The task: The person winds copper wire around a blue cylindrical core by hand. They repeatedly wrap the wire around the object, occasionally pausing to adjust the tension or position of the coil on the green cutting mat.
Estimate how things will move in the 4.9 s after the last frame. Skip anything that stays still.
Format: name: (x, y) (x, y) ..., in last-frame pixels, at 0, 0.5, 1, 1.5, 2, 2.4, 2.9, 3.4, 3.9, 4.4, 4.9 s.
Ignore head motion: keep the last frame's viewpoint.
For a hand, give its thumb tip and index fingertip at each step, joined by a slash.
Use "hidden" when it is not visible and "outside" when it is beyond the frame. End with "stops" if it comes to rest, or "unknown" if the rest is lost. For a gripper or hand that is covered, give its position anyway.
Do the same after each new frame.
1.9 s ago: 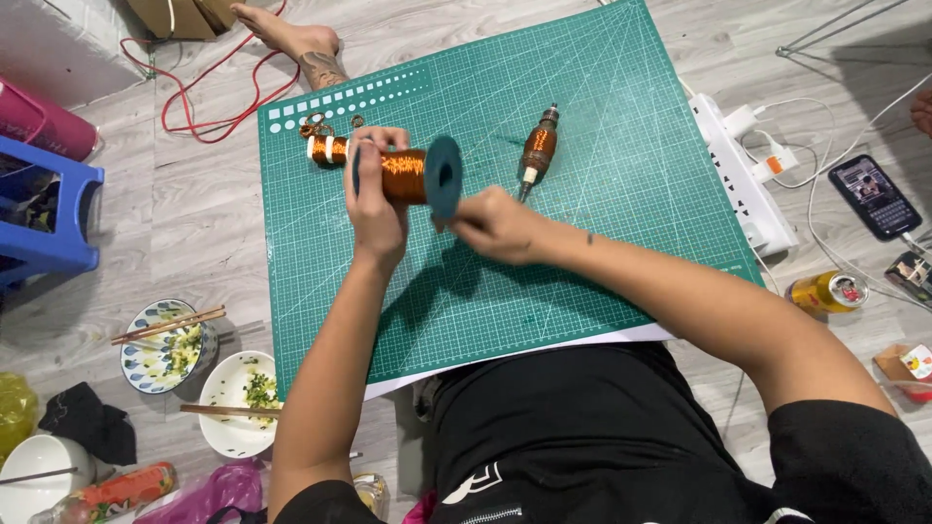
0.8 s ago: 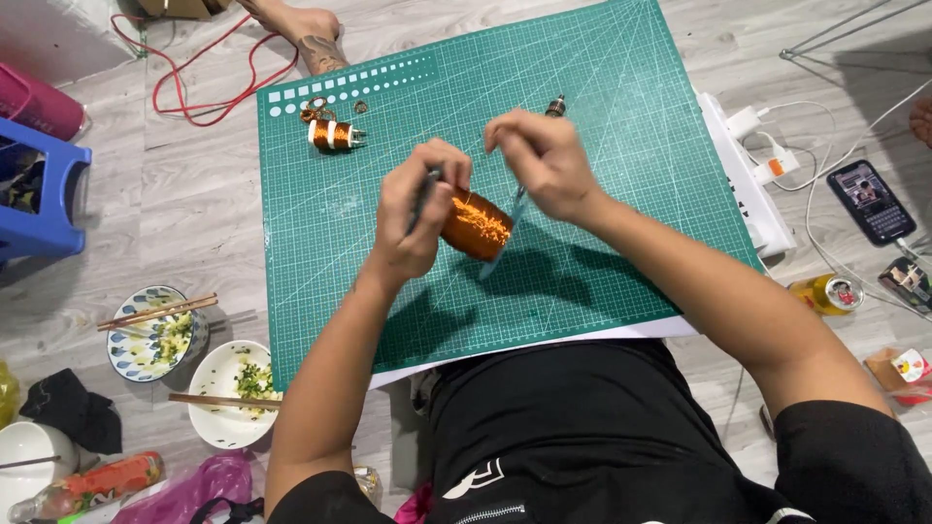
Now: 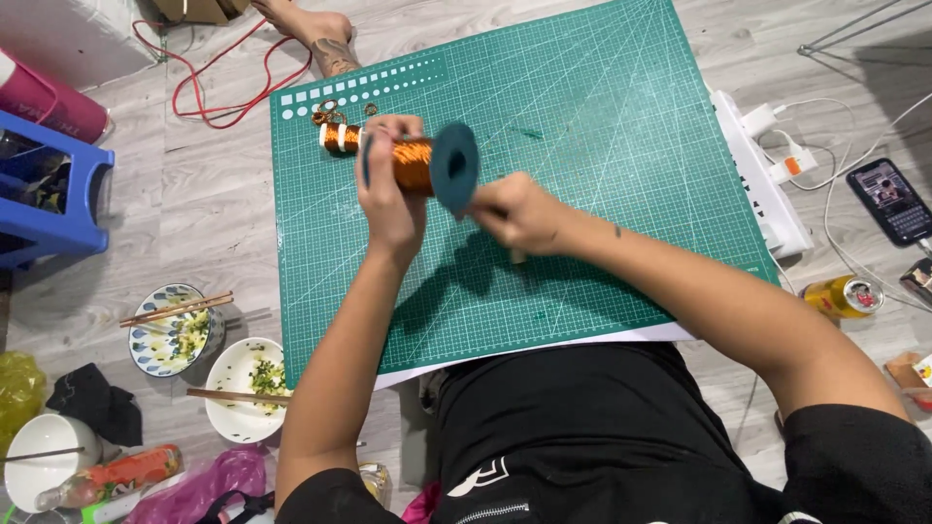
blue spool of copper wire: (419, 166) (461, 205) (453, 173) (442, 184) (463, 200) (435, 167) (464, 198) (430, 153) (423, 152) (431, 164) (448, 166)
copper-wound motor armature with shaft: (517, 250) (508, 177) (476, 133) stops
left hand: (376, 131)/(399, 139) (457, 168)/(456, 175) (432, 143)/(428, 147) (403, 142)/(427, 147) (460, 161)/(456, 165) (401, 127)/(411, 139) (443, 152)/(458, 164) (380, 114)/(412, 134) (377, 114)/(403, 136) (383, 128)/(410, 138) (407, 135)/(430, 143)
right hand: (475, 210)/(467, 225) (493, 152)/(473, 162) (477, 206)/(463, 219) (470, 205)/(464, 214) (506, 140)/(483, 146) (452, 260)/(446, 271) (490, 167)/(478, 172) (485, 183)/(491, 195) (495, 166)/(483, 174) (513, 159)/(513, 156) (795, 266)/(786, 263)

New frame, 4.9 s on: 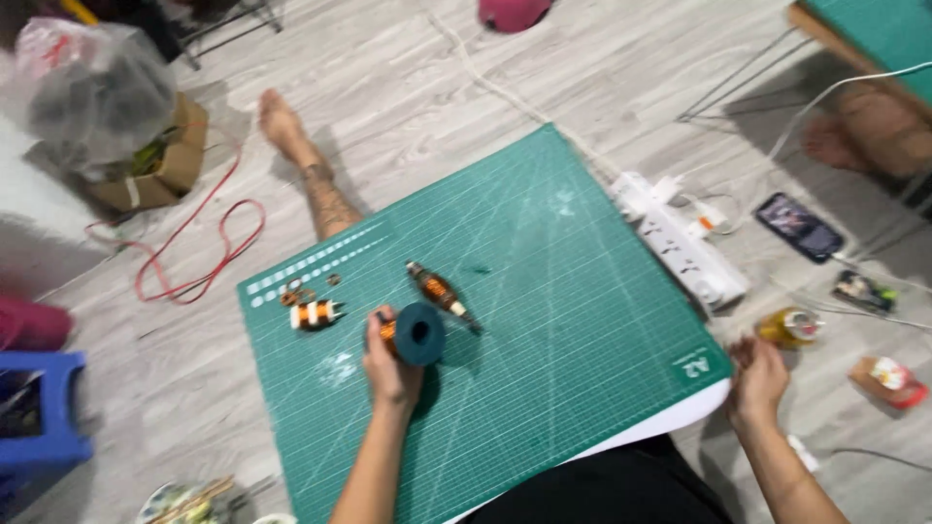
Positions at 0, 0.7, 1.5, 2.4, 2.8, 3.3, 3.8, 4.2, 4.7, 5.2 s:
blue spool of copper wire: (412, 335) (382, 317) (374, 290) (386, 285) (395, 285) (392, 298) (374, 300) (376, 300) (380, 300) (364, 298)
left hand: (369, 316)/(391, 318) (339, 302)/(361, 302) (332, 286)/(357, 278) (370, 286)/(369, 285) (401, 297)/(379, 286) (426, 314)/(401, 287) (405, 300)/(394, 291) (408, 298)/(398, 292) (409, 298)/(404, 294) (389, 292)/(375, 300)
right hand: (756, 343)/(747, 340) (667, 414)/(662, 388) (586, 462)/(593, 464) (417, 287)/(412, 285) (427, 273)/(425, 273) (419, 296)/(419, 287) (422, 291)/(421, 284) (423, 294)/(422, 292) (419, 295)/(414, 296) (426, 303)/(424, 304)

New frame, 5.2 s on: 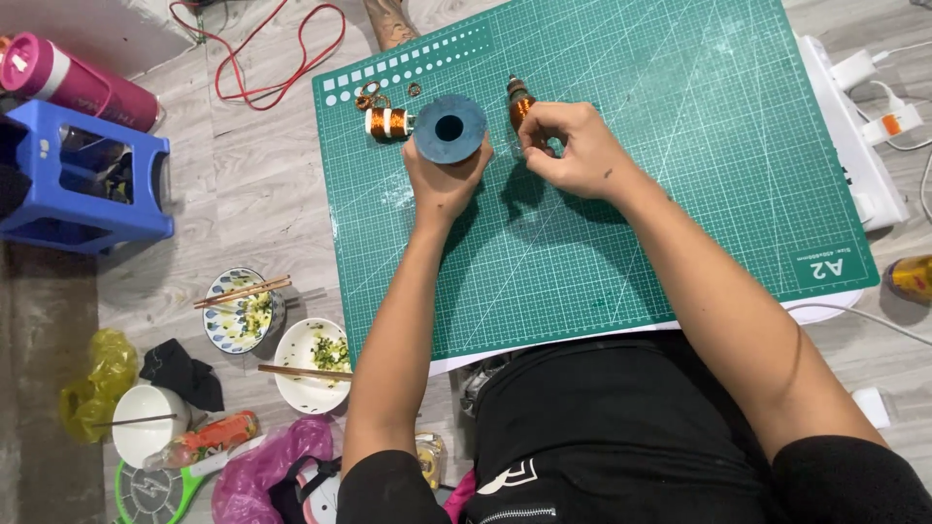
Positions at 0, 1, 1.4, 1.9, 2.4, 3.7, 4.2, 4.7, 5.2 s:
blue spool of copper wire: (450, 134) (462, 143) (473, 150) (474, 139) (462, 120) (417, 129) (464, 131) (490, 158) (508, 185)
left hand: (481, 130)/(463, 137) (501, 150)/(485, 135) (511, 163)/(492, 132) (514, 146)/(493, 118) (505, 129)/(483, 120) (450, 154)/(425, 121) (460, 136)/(465, 108) (482, 141)/(488, 128) (501, 174)/(535, 153)
right hand: (524, 151)/(523, 150) (517, 162)/(494, 105) (512, 154)/(499, 108) (530, 154)/(506, 108) (523, 138)/(508, 127) (505, 159)/(500, 153) (506, 154)/(496, 143) (534, 141)/(525, 120) (554, 93)/(541, 98)

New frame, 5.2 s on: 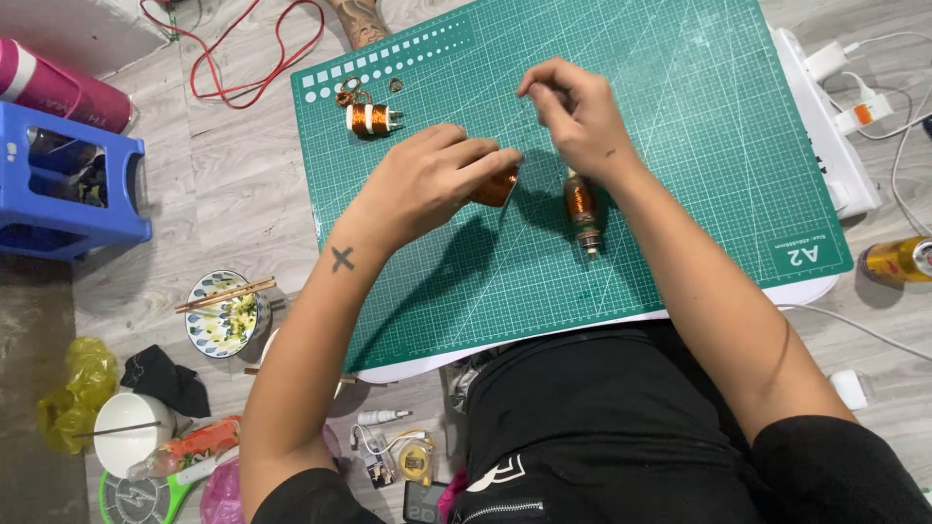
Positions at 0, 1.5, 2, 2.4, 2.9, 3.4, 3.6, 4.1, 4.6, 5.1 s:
blue spool of copper wire: (488, 182) (348, 92) (238, 100) (276, 104) (296, 105) (287, 108) (264, 113) (278, 115) (241, 133) (208, 137)
copper-wound motor armature with shaft: (581, 202) (582, 202) (616, 107) (607, 93) (612, 67) (631, 39) (636, 17) (634, 1) (677, 8) (644, 44)
left hand: (481, 171)/(513, 149) (394, 97)/(354, 71) (287, 91)/(240, 73) (320, 106)/(285, 88) (340, 109)/(300, 85) (328, 110)/(292, 90) (301, 112)/(276, 97) (316, 128)/(287, 87) (256, 128)/(241, 115) (228, 125)/(196, 106)
right hand: (532, 92)/(519, 97) (600, 221)/(591, 188) (666, 111)/(638, 93) (655, 83)/(638, 61) (639, 115)/(652, 85) (673, 51)/(658, 64) (678, 39)/(654, 38) (655, 23)/(644, 36) outside/(708, 13) (697, 30)/(679, 27)

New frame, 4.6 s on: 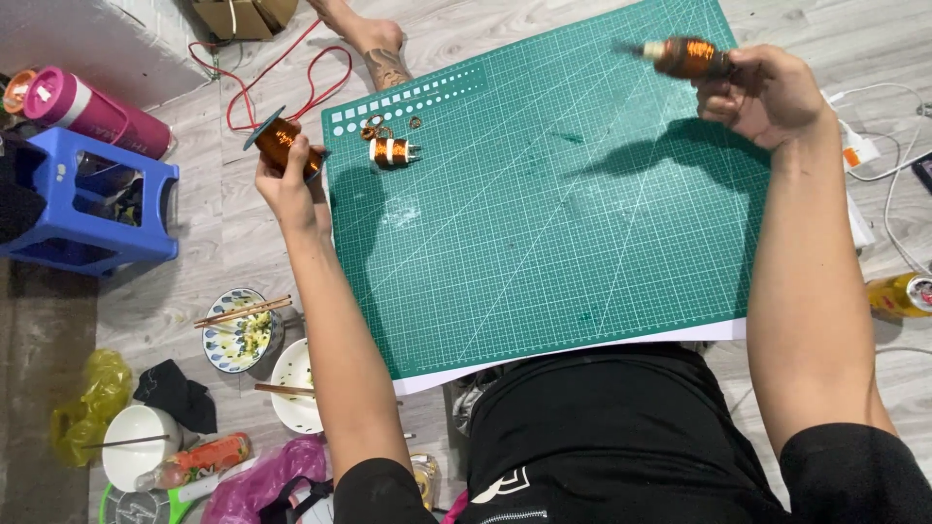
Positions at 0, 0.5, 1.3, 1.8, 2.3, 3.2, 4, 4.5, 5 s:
blue spool of copper wire: (285, 146) (258, 146) (486, 158) (483, 161) (518, 173) (499, 162) (453, 138) (459, 143) (447, 141)
copper-wound motor armature with shaft: (686, 58) (656, 87) (648, 85) (648, 85) (648, 85) (648, 85) (648, 85) (626, 100) (625, 97)
left hand: (300, 142)/(287, 130) (277, 137)/(250, 118) (514, 192)/(499, 145) (485, 188)/(473, 141) (517, 182)/(521, 139) (526, 181)/(506, 143) (487, 154)/(463, 133) (490, 163)/(464, 134) (476, 162)/(453, 133)
right hand: (738, 54)/(711, 66) (701, 80)/(684, 76) (533, 174)/(521, 175) (537, 184)/(532, 190) (558, 164)/(544, 163) (555, 160)/(544, 168) (556, 152)/(552, 161) (668, 102)/(647, 65) (663, 104)/(655, 78)

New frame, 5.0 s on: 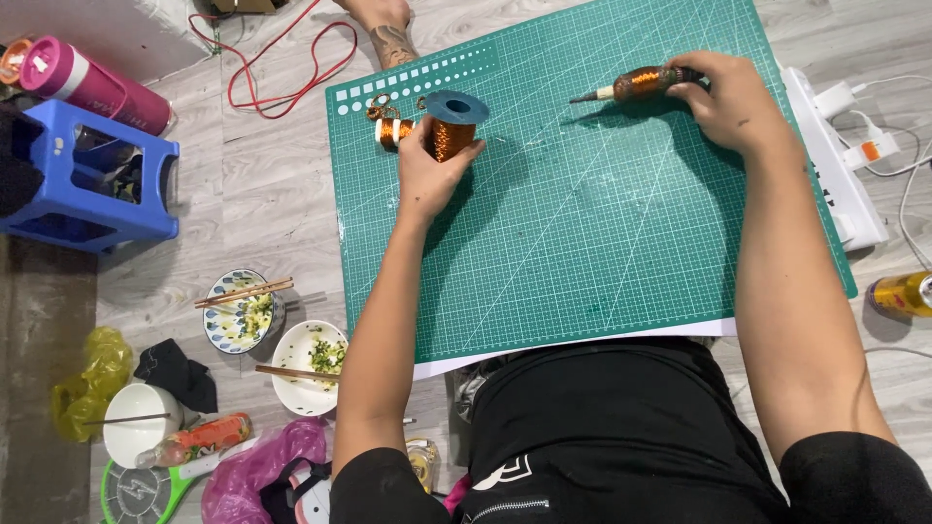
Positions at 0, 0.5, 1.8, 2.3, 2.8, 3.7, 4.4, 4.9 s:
blue spool of copper wire: (453, 127) (337, 108) (457, 140) (524, 205) (522, 196) (536, 182) (530, 166) (499, 131)
copper-wound motor armature with shaft: (641, 83) (650, 77) (671, 68) stops
left hand: (482, 149)/(459, 118) (372, 106)/(346, 94) (476, 176)/(464, 116) (507, 223)/(519, 168) (508, 193)/(513, 174) (511, 198)/(527, 160) (516, 154)/(529, 143) (482, 138)/(491, 116)
right hand: (678, 90)/(671, 63) (684, 85)/(678, 61) (509, 189)/(519, 208) (559, 134)/(542, 143) (559, 128)/(539, 132) (569, 121)/(559, 128) (567, 101)/(549, 110) (529, 165)/(534, 172)

